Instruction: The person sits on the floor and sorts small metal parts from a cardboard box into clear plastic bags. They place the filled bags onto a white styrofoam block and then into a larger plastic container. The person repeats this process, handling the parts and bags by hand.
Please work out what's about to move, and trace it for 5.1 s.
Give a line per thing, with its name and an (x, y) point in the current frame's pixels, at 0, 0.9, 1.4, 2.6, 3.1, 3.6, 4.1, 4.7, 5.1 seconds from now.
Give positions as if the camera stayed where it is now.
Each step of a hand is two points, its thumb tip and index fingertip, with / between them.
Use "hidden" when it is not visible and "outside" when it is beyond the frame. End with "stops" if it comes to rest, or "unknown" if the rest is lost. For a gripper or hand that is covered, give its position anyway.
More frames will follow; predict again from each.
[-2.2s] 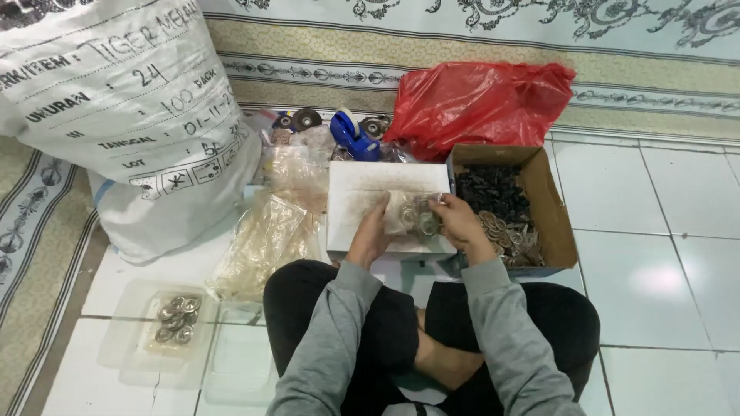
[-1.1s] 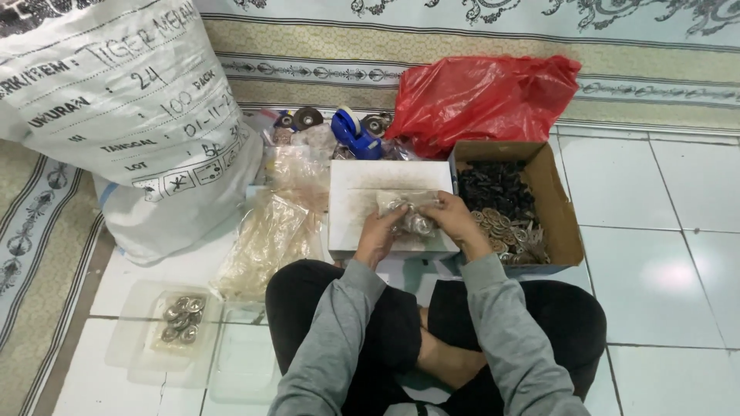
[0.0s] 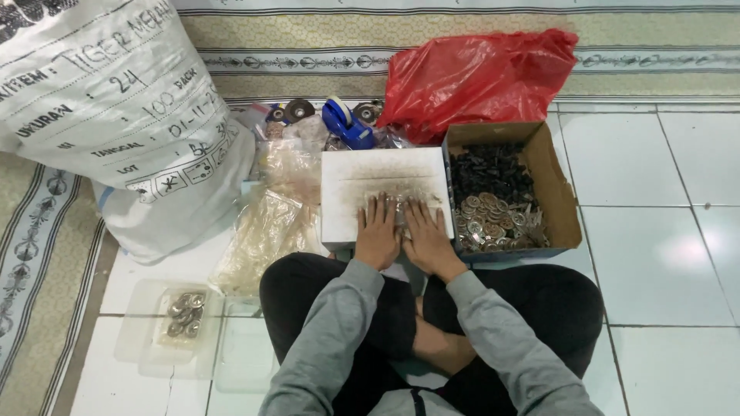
clear bag of round metal parts: (400, 210) (395, 213) (304, 223) (171, 311) (182, 310) stops
small clear plastic bag: hidden hidden hidden hidden hidden hidden (277, 206) (239, 198) (378, 202)
left hand: (400, 228)/(394, 200) (379, 194)/(372, 197) (295, 224)/(289, 218) (190, 321)/(178, 313) (288, 241)/(275, 218) (404, 234)/(406, 222) (281, 218)/(276, 223) (226, 194)/(233, 194) (343, 175)/(362, 168)
right hand: (405, 237)/(403, 204) (396, 199)/(409, 197) (308, 210)/(310, 210) (170, 321)/(161, 309) (316, 231)/(305, 219) (499, 227)/(500, 215) (454, 214)/(449, 206) (456, 212)/(451, 206) (426, 218)/(402, 206)

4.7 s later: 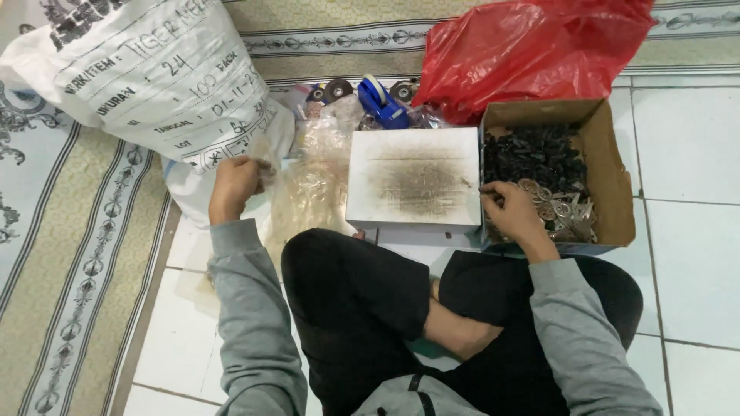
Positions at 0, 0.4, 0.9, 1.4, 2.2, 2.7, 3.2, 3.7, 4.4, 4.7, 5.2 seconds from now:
small clear plastic bag: (271, 171) (394, 179) (408, 191) (412, 194) (411, 201) (427, 207) (426, 204) (418, 200) (416, 189) stops
left hand: (259, 166)/(266, 167) (353, 150)/(372, 143) (359, 182)/(349, 181) (415, 221)/(421, 215) (414, 226)/(416, 222) (424, 226)/(432, 224) (421, 240)/(418, 230) (405, 232)/(402, 223) (307, 228)/(280, 205) (443, 211)/(447, 190) (474, 213)/(480, 208)
right hand: (484, 195)/(480, 189) (446, 199)/(426, 186) (442, 211)/(440, 194) (428, 227)/(433, 198) (442, 233)/(436, 225) (447, 215)/(443, 206) (454, 231)/(452, 216) (437, 235)/(437, 221) (525, 214)/(533, 208) (516, 204)/(524, 188) (500, 215)/(507, 188)

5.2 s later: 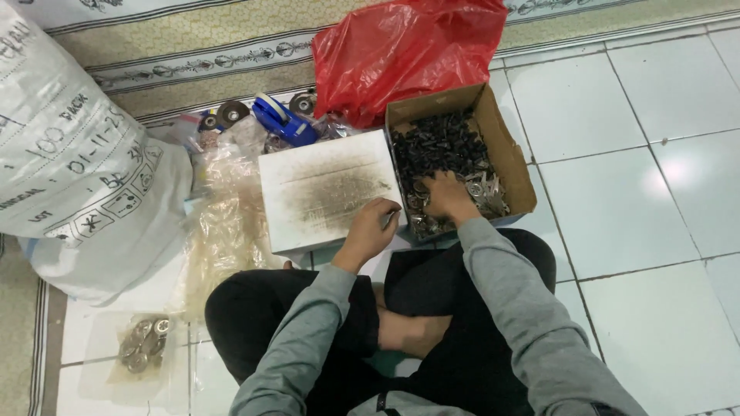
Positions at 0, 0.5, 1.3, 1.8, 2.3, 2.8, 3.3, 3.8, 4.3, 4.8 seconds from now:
bunch of round silver metal parts: hidden (428, 184) (393, 188) (352, 185) (339, 190) (341, 187) (333, 192) stops
left hand: (397, 215)/(402, 208) (392, 213)/(397, 207) (389, 188)/(385, 186) (346, 188)/(346, 182) (330, 194)/(327, 185) (335, 186)/(330, 174) (401, 215)/(407, 212) (402, 216)/(408, 213) (403, 215)/(408, 211) (410, 201)/(405, 181)
right hand: (423, 208)/(424, 181) (427, 194)/(423, 186) (395, 189)/(395, 195) (354, 185)/(358, 184) (341, 186)/(342, 177) (431, 168)/(430, 158) (434, 212)/(430, 188) (435, 212)/(428, 186) (436, 210)/(442, 196) (435, 198)/(438, 189)

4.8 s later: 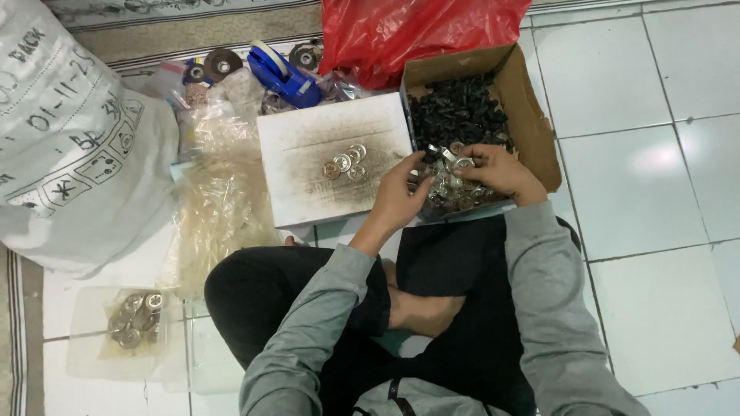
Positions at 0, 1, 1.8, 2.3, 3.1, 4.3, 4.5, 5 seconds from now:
round silver metal part: (458, 163) (453, 173) (419, 166) (366, 167) (359, 161) (371, 167) stops
left hand: (431, 178)/(426, 155) (435, 178)/(432, 161) (411, 169)/(411, 165) (350, 173)/(346, 167) (333, 163)/(337, 159) (341, 166)/(331, 156) (347, 176)/(324, 159) (345, 169)/(331, 156)
right hand: (454, 174)/(456, 164) (449, 181)/(444, 170) (417, 169)/(420, 163) (366, 168)/(367, 165) (366, 151)/(356, 146) (366, 188)/(373, 182) (368, 217)/(371, 191) (407, 197)/(400, 194)

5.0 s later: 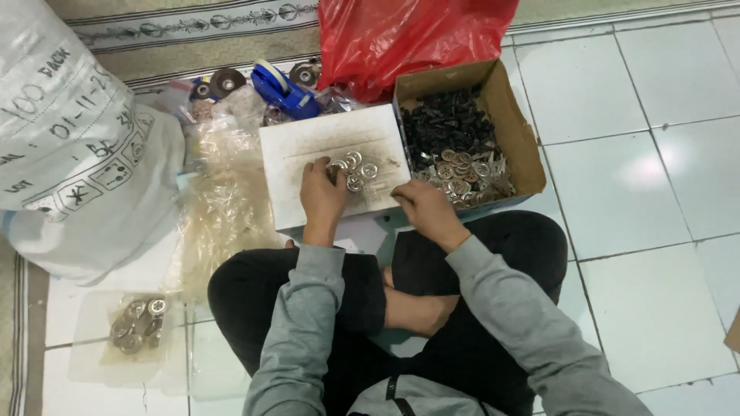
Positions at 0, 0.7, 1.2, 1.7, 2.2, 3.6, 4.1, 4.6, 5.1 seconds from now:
round silver metal part: hidden hidden (458, 150) (477, 141) (454, 155) (350, 165) (361, 163) stops
left hand: (340, 172)/(327, 161) (354, 167)/(344, 156) (354, 166)/(345, 154) (430, 161)/(426, 147) (453, 158)/(448, 154) (325, 176)/(316, 165) (323, 162)/(318, 154) (347, 168)/(344, 153) (440, 182)/(442, 177)
right hand: (399, 198)/(393, 195) (467, 176)/(450, 153) (456, 163)/(450, 153) (478, 147)/(476, 142) (455, 155)/(457, 151) (364, 162)/(363, 152) (376, 161)/(376, 149) (453, 143)/(451, 131) (453, 182)/(453, 170)

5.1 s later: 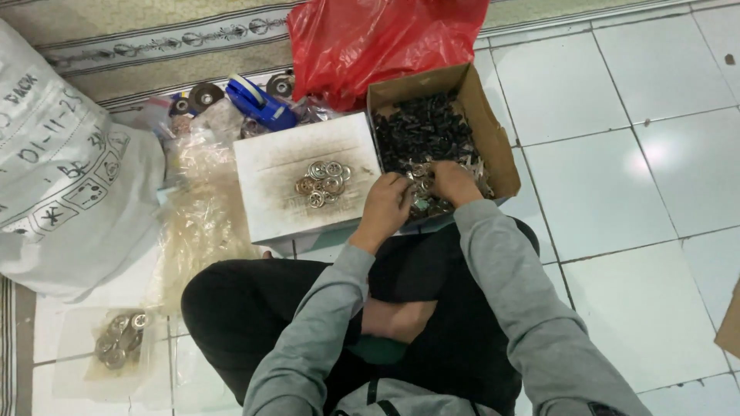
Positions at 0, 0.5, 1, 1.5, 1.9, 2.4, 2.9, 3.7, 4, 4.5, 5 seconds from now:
small clear plastic bag: hidden hidden hidden hidden hidden hidden (186, 232) (123, 218) (190, 215) (289, 218) (323, 150)
round silver metal part: (425, 179) (432, 174) (326, 175) (327, 180) (331, 186) (331, 186) (331, 186) (331, 186) hidden hidden hidden
left hand: (411, 190)/(413, 185) (333, 207)/(331, 196) (310, 192)/(307, 173) (299, 191)/(301, 170) (291, 218)/(290, 207) (213, 241)/(193, 238) (216, 247)/(195, 235) (111, 243)/(114, 233) (171, 228)/(175, 216) (298, 241)/(289, 219) (336, 177)/(337, 161)
right hand: (431, 188)/(431, 175) (432, 181)/(436, 173) (335, 182)/(331, 168) (333, 182)/(327, 162) (351, 208)/(353, 181) (347, 234)/(340, 211) (347, 236)/(339, 211) (345, 245)/(341, 219) (288, 304)/(286, 262) (326, 225)/(316, 211) (347, 187)/(345, 180)

